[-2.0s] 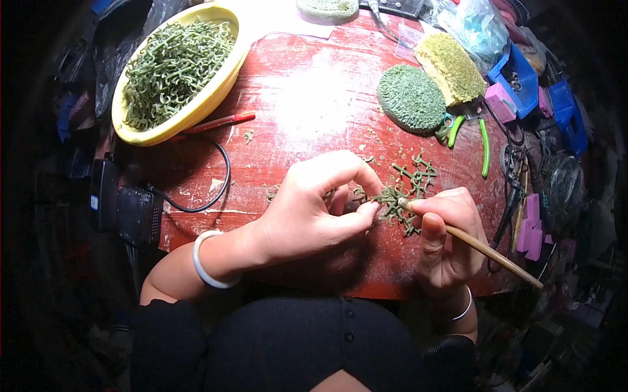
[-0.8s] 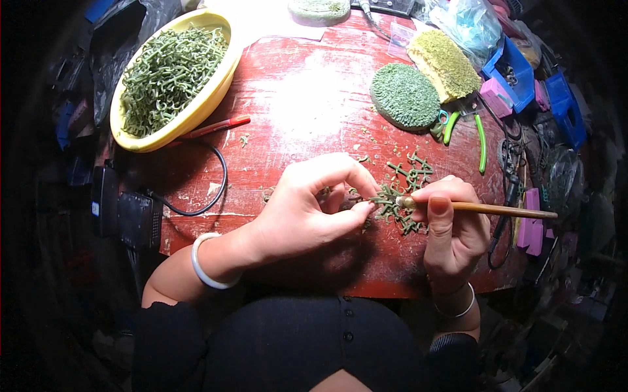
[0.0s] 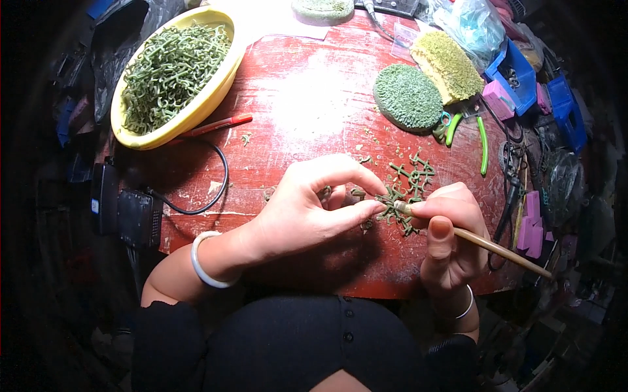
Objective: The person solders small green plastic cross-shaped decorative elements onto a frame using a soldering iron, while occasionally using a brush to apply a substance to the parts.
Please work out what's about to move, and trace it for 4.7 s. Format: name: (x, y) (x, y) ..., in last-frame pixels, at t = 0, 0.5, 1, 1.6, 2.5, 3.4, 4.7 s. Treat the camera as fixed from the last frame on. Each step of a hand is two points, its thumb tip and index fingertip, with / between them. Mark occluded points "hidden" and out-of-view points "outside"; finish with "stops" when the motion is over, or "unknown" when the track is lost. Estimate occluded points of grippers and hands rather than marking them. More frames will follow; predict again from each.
wooden-handled craft knife: (466, 234) (467, 228) (467, 212) (467, 216) (466, 222) stops
right hand: (423, 219)/(419, 207) (429, 212)/(417, 209) (446, 200)/(424, 206) (439, 206)/(420, 207) (430, 211)/(418, 209) (433, 213)/(420, 210) (420, 217)/(416, 205)

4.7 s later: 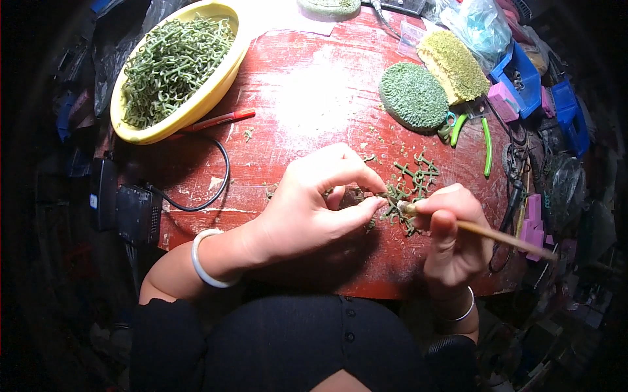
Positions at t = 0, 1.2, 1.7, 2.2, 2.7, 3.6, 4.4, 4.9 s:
wooden-handled craft knife: (469, 226) (432, 253) (464, 220) (463, 227) (491, 204) (419, 209) (417, 212) (472, 225)
small green branched plastic piece: (381, 196) (368, 192) (366, 196) (368, 196) (384, 180) (379, 188) (384, 199) (379, 183)
left hand: (373, 204)/(379, 192) (367, 201)/(367, 186) (367, 204)/(375, 190) (369, 203)/(375, 192) (371, 189)/(379, 179) (373, 182)/(370, 178) (377, 217)/(379, 196) (377, 205)/(385, 177)
right hand: (425, 218)/(422, 206) (396, 225)/(400, 205) (423, 204)/(416, 207) (422, 206)/(418, 205) (484, 193)/(455, 184) (409, 208)/(409, 192) (397, 204)/(405, 188) (458, 211)/(428, 188)

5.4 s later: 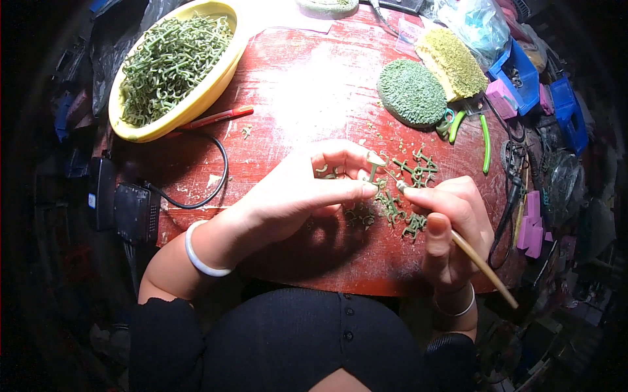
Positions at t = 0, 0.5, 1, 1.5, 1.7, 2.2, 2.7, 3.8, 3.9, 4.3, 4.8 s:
wooden-handled craft knife: (449, 231) (460, 231) (461, 233) (466, 230) (465, 231) (459, 240) (456, 244) (448, 251) stops
small green branched plastic piece: (373, 170) (367, 165) (360, 172) (362, 178) (362, 179) (359, 180) (359, 178) (353, 172) stops
left hand: (373, 192)/(377, 170) (369, 188)/(373, 172) (365, 190)/(367, 176) (365, 193)/(371, 176) (366, 193)/(374, 177) (374, 199)/(374, 183) (375, 198)/(374, 185) (367, 191)/(369, 175) stops
right hand: (422, 215)/(414, 193) (440, 210)/(421, 200) (437, 211)/(420, 204) (438, 214)/(422, 205) (433, 215)/(420, 204) (423, 225)/(414, 208) (421, 229)/(412, 210) (411, 238)/(409, 209) stops

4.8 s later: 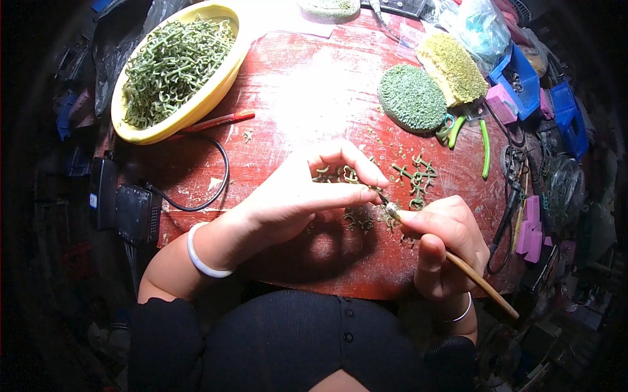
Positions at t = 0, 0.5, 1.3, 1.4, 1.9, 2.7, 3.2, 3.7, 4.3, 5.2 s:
wooden-handled craft knife: (447, 255) (447, 254) (444, 245) (447, 236) (414, 216) (404, 224) (440, 212) (412, 225) (437, 206) (410, 224)
small green branched plastic piece: (354, 178) (354, 178) (358, 176) (362, 181) (374, 209) (368, 215) hidden hidden hidden hidden
left hand: (369, 197)/(370, 181) (369, 197)/(369, 181) (374, 196)/(374, 180) (373, 201)/(374, 183) (373, 230)/(374, 199) (371, 233)/(379, 197) (248, 49)/(250, 44) (238, 140)/(244, 128) (351, 163)/(361, 146) (328, 238)/(328, 215)
right hand: (409, 240)/(408, 213) (406, 241)/(407, 214) (413, 226)/(412, 201) (412, 216)/(413, 195) (386, 207)/(394, 184) (378, 215)/(386, 188) (410, 192)/(420, 170) (387, 205)/(393, 187) (410, 182)/(418, 162) (376, 213)/(378, 190)

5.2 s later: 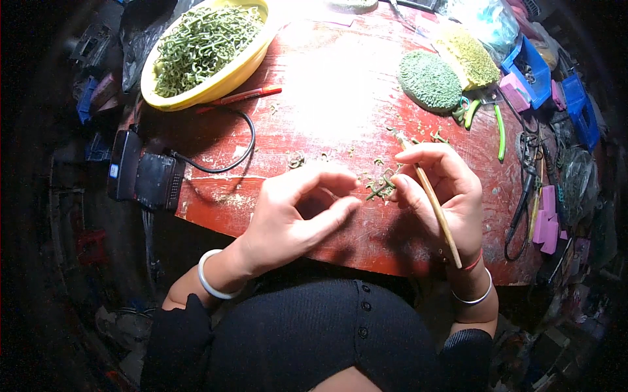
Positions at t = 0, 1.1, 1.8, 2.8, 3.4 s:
wooden-handled craft knife: (430, 192) (538, 208) (489, 169) (449, 219) (447, 220)
black soldering iron: (526, 192) (543, 178) (468, 132) (412, 191) (408, 196)
small green branched plastic piece: (379, 190) (352, 221) (352, 210) (358, 200) (356, 194)
left hand: (349, 207)/(350, 184) (324, 226)/(336, 214) (324, 216)/(337, 206) (330, 210)/(342, 203) (326, 206)/(338, 191)
right hand: (396, 181)/(399, 158) (536, 180)/(541, 178) (472, 151)/(481, 144) (418, 209)/(433, 200) (416, 215)/(431, 201)

